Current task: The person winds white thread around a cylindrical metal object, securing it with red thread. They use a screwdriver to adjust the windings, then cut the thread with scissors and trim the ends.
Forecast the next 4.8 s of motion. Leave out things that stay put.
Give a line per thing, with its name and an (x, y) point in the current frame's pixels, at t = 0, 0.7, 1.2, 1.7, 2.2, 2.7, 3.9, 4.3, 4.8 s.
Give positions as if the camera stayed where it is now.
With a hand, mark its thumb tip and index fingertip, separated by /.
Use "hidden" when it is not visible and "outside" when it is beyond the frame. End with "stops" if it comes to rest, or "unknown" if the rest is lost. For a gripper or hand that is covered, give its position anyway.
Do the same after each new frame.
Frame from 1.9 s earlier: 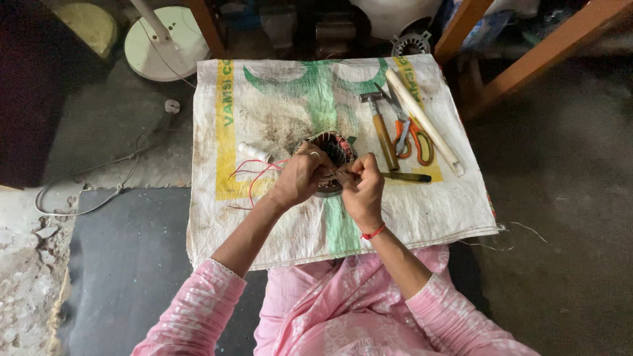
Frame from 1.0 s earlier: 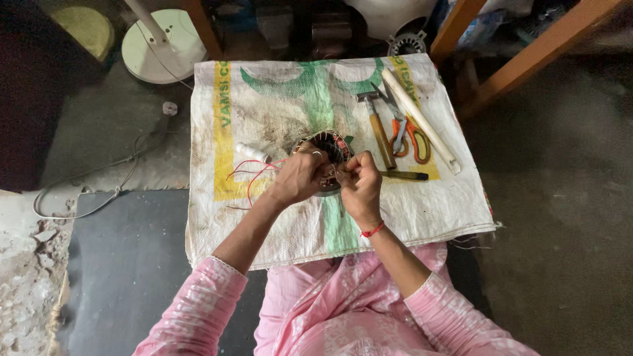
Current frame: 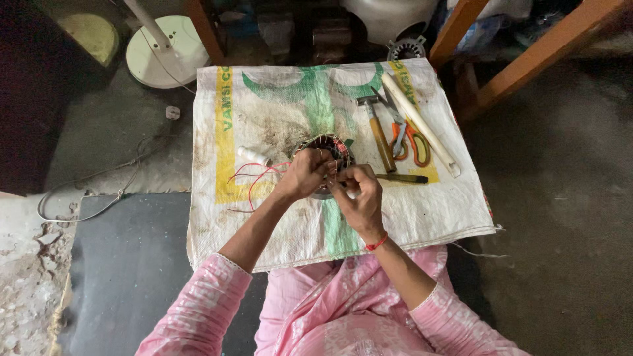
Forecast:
round metal motor stator with copper windings and red leads: (323, 165) (324, 165) (328, 152) (325, 165) (325, 165) (325, 165) (330, 167) (326, 167) (323, 168)
length of white thread: (329, 177) (335, 171) (300, 167) (313, 160) (313, 159) (312, 159) (318, 176) (314, 182) (324, 175)
left hand: (332, 163)/(326, 174) (335, 163)/(326, 171) (330, 166)/(325, 166) (332, 162)/(330, 169) (333, 164)/(331, 172) (330, 166)/(333, 171) (324, 154)/(321, 153) (329, 140)/(329, 148) (331, 137)/(329, 143)
right hand: (334, 181)/(339, 181) (335, 176)/(344, 165) (297, 167)/(299, 157) (337, 172)/(344, 163) (334, 165)/(339, 168) (334, 166)/(338, 166) (349, 201)/(356, 203) (350, 165)/(353, 170) (339, 174)/(345, 175)

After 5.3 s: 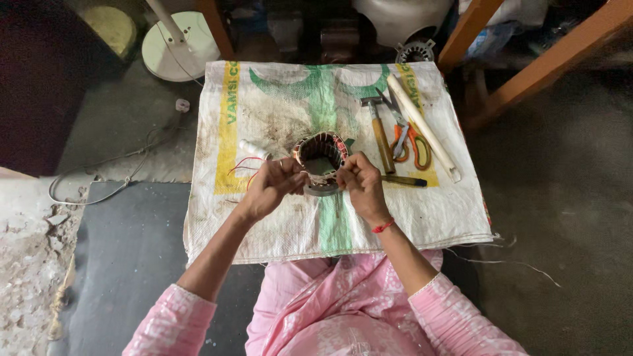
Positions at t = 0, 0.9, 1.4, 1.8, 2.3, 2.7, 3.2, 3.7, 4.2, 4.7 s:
left hand: (305, 173)/(303, 184) (350, 202)/(344, 196) (329, 179)/(336, 187) (320, 171)/(327, 174) (321, 165)/(325, 179) (332, 158)/(322, 171) (330, 181)/(332, 176) (320, 171)/(327, 163) (317, 174)/(320, 173) (332, 171)/(333, 173)
right hand: (339, 169)/(343, 172) (342, 171)/(347, 174) (345, 165)/(351, 169) (343, 172)/(348, 175) (345, 171)/(349, 174) (342, 178)/(342, 177) (352, 175)/(354, 179) (340, 180)/(337, 181) (341, 186)/(342, 185) (330, 194)/(330, 191)

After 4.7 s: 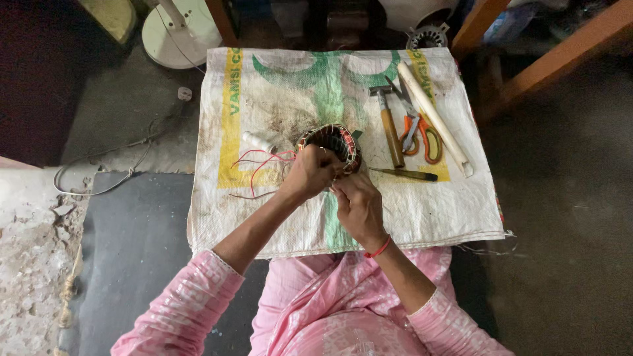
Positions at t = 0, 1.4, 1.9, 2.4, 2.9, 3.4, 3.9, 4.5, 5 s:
length of white thread: (334, 180) (334, 165) (331, 163) (333, 166) (335, 164) (335, 167) (343, 176) (330, 183) (330, 183)
left hand: (338, 164)/(339, 165) (337, 165)/(332, 163) (333, 166)/(327, 164) (326, 169)/(330, 163) (328, 167)/(332, 159) (329, 167)/(331, 162) (326, 150)/(320, 155) (357, 262)/(345, 250) (312, 182)/(299, 172)
right hand: (336, 187)/(336, 184) (341, 172)/(354, 152) (340, 168)/(340, 162) (347, 168)/(344, 167) (351, 167)/(346, 158) (342, 167)/(342, 166) (362, 187)/(363, 186) (391, 190)/(392, 189) (403, 163)/(405, 163)

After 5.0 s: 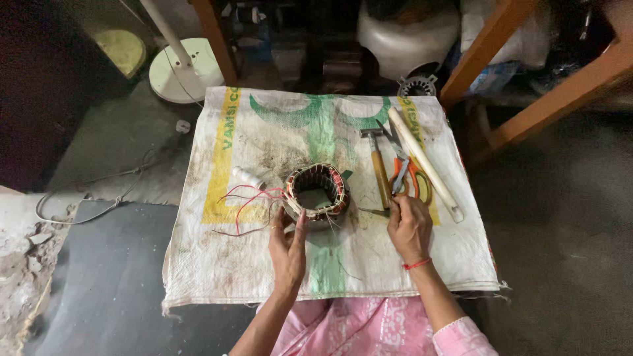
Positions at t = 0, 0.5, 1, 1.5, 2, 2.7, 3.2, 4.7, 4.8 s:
round metal motor stator with copper windings and red leads: (316, 194) (317, 193) (314, 195) (322, 201) (327, 203) (330, 209) (325, 204) stops
left hand: (301, 219)/(289, 208) (314, 198)/(298, 201) (294, 198)/(291, 191) (295, 176)/(295, 179) (288, 166)/(289, 160) (298, 168)/(309, 188) (263, 164)/(281, 159) (327, 188)/(319, 143) (320, 184)/(313, 142)
right hand: (394, 203)/(396, 204) (395, 203)/(397, 203) (391, 201)/(395, 201) (405, 177)/(393, 178) (356, 146)/(321, 146) (335, 155)/(334, 163) (387, 145)/(335, 137) (333, 168)/(317, 137) (332, 168)/(323, 135)

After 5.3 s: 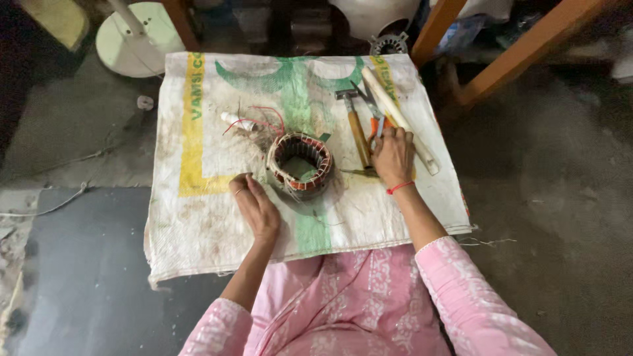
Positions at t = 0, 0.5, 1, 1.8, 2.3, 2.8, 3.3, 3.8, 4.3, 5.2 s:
orange-handled scissors: (381, 122) (379, 118) (400, 158) (362, 225) (356, 238) (343, 225) (318, 201) (315, 200) (317, 203) (320, 211)
left hand: (248, 180)/(250, 178) (303, 189)/(276, 183) (307, 182)/(294, 188) (289, 185)/(283, 185) (284, 180)/(286, 186) (286, 187)/(288, 186) (289, 188)/(290, 188) (289, 191)/(292, 191) (290, 191)/(293, 190) (278, 194)/(279, 197)
right hand: (380, 139)/(386, 132) (382, 142)/(397, 124) (403, 166)/(409, 156) (387, 257)/(367, 230) (380, 251)/(368, 251) (367, 242)/(353, 234) (347, 206)/(330, 207) (340, 203)/(326, 204) (337, 220)/(327, 206) (331, 231)/(329, 226)

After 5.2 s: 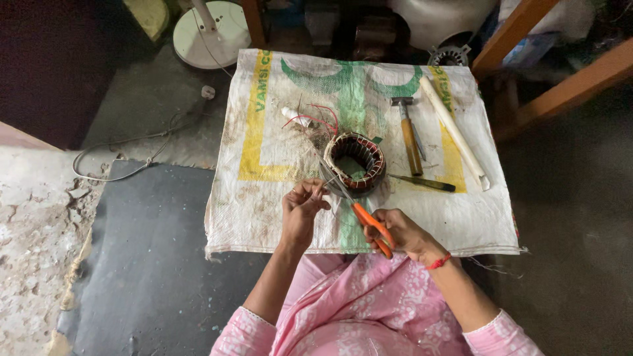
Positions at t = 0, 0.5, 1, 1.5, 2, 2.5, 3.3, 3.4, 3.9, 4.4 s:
orange-handled scissors: (360, 212) (365, 218) (364, 218) (433, 240) (394, 156) (390, 154) (390, 151) (389, 151) (413, 178) (402, 221)
right hand: (367, 233)/(365, 228) (381, 232)/(369, 238) (388, 244)/(373, 234) (454, 264)/(442, 255) (394, 182)/(417, 162) (389, 181)/(411, 160) (390, 178)/(412, 158) (390, 179)/(411, 160) (410, 194)/(434, 180) (424, 242)/(413, 234)

